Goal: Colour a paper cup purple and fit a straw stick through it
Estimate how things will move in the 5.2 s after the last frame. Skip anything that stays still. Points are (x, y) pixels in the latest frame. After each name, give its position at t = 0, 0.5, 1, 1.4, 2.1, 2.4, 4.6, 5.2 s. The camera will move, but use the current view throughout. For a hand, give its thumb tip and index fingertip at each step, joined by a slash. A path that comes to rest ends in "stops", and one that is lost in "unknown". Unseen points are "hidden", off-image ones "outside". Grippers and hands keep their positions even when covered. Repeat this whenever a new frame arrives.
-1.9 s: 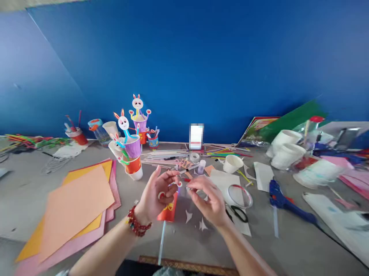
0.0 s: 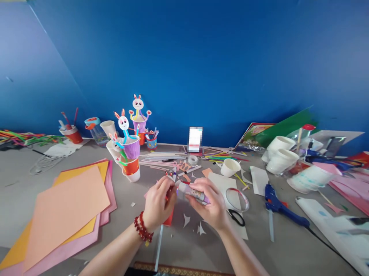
small white paper circle with red heart: (176, 186) hidden hidden hidden (192, 197) (182, 187) (175, 182) (180, 187)
purple glue stick: (193, 192) (195, 191) (197, 192) (196, 191) (187, 179) (178, 175) (201, 167) (201, 166)
left hand: (173, 189)/(175, 193) (178, 191)/(181, 196) (178, 191)/(180, 197) (179, 191)/(181, 196) (188, 196)/(188, 202) (178, 189)/(177, 195) (171, 182)/(171, 191) (177, 187)/(175, 195)
right hand: (190, 195)/(190, 188) (193, 193)/(190, 188) (194, 193)/(192, 188) (195, 193)/(193, 188) (192, 189)/(193, 181) (200, 180)/(195, 175) (202, 166)/(203, 157) (197, 186)/(194, 185)

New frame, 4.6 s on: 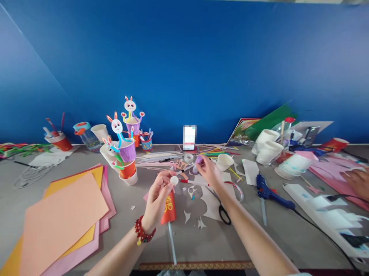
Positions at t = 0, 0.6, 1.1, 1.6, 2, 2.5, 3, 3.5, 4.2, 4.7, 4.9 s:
small white paper circle with red heart: (174, 181) (179, 184) (182, 185) stops
left hand: (170, 181)/(171, 189) (177, 185)/(175, 193) (180, 189)/(181, 194) (180, 192)/(183, 194) stops
right hand: (198, 162)/(199, 153) (196, 182)/(193, 181) (190, 191)/(184, 189) (188, 189)/(185, 191) (188, 191)/(186, 192) (189, 190)/(186, 192) (189, 191)/(186, 192) (190, 190)/(186, 194) (190, 190)/(188, 195) stops

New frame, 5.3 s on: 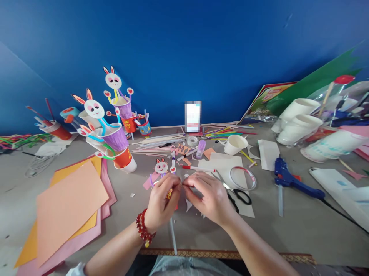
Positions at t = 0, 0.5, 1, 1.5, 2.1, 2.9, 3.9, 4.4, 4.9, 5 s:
small white paper circle with red heart: hidden hidden hidden hidden (181, 182) (184, 187) (186, 187) (191, 176) (184, 181) (185, 178)
left hand: (177, 186)/(182, 191) (178, 186)/(181, 190) (178, 187)/(181, 190) (178, 187)/(182, 192) (177, 180)/(176, 187) (178, 181)/(178, 187) (180, 188)/(181, 192) (149, 171)/(149, 165) (157, 181)/(154, 175) (155, 177)/(153, 174)
right hand: (187, 186)/(184, 189) (188, 185)/(184, 189) (188, 185)/(185, 189) (189, 185)/(187, 191) (192, 183)/(187, 182) (185, 186)/(191, 188) (189, 184)/(192, 187) (194, 172)/(196, 176) (188, 176)/(190, 179) (189, 174)/(191, 177)

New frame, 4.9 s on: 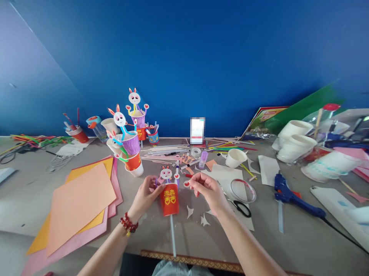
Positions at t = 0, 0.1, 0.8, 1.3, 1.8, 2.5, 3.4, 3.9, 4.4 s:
red paper cup bunny toy with straw: (170, 199) (170, 197) (172, 200) (193, 206) (192, 206) (191, 204) (190, 204) (187, 200) (184, 192)
small white paper circle with red heart: (187, 184) (188, 182) (183, 181) (193, 172) (186, 177) (179, 178) (178, 178) (171, 176) (167, 172)
left hand: (163, 184)/(159, 180) (160, 180)/(158, 179) (162, 186)/(163, 187) (180, 183)/(181, 183) (183, 186)/(182, 187) (181, 183)/(182, 183) (179, 180)/(181, 185) (172, 178)/(174, 183) (168, 173)/(171, 177)
right hand: (190, 179)/(192, 184) (192, 178)/(193, 182) (186, 178)/(188, 182) (200, 166)/(200, 171) (191, 173)/(191, 177) (185, 173)/(185, 178) (183, 174)/(183, 176) (198, 167)/(202, 152) (184, 192)/(191, 165)

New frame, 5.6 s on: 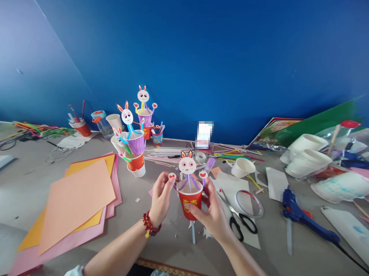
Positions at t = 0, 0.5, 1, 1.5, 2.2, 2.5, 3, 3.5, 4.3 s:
red paper cup bunny toy with straw: (191, 202) (191, 203) (191, 203) (190, 203) (195, 197) (182, 187) (178, 184) stops
small white paper circle with red heart: (172, 176) (172, 177) (172, 177) (171, 176) (180, 170) (164, 160) (159, 160) (159, 158) (162, 157)
left hand: (173, 178)/(175, 180) (172, 178)/(175, 180) (173, 178)/(173, 181) (173, 177)/(174, 180) (196, 213)/(196, 185) (186, 197)/(182, 177) (181, 192)/(177, 176) (181, 192)/(177, 177) (181, 192)/(177, 173)
right hand: (189, 201)/(204, 173) (189, 201)/(203, 173) (189, 202)/(203, 173) (189, 202)/(202, 174) (194, 198)/(205, 174) (197, 197)/(200, 175) (178, 209)/(180, 213) (178, 208)/(179, 213) (177, 208)/(178, 211)

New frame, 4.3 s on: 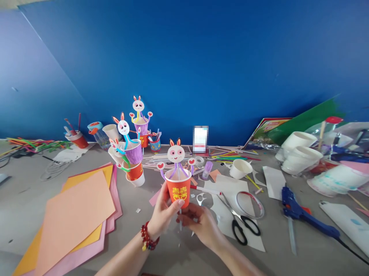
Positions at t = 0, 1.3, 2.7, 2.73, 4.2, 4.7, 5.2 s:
red paper cup bunny toy with straw: (179, 189) (175, 174) (185, 179) (185, 179) (181, 176) (184, 177) (185, 179)
small white paper circle with red heart: (160, 165) (153, 155) (168, 154) (168, 154) (164, 154) (167, 154) (167, 156)
black-handled scissors: (237, 219) (237, 219) (214, 223) (213, 222) (213, 213) (214, 216) (208, 221)
left hand: (181, 199)/(175, 179) (183, 195)/(184, 190) (187, 202)/(190, 197) (187, 202)/(190, 197) (185, 198)/(188, 192) stops
right hand: (178, 216)/(179, 219) (195, 222)/(195, 213) (221, 238)/(228, 226) (220, 237)/(227, 226) (218, 219)/(226, 217) (224, 224)/(219, 212) (203, 211)/(206, 211)

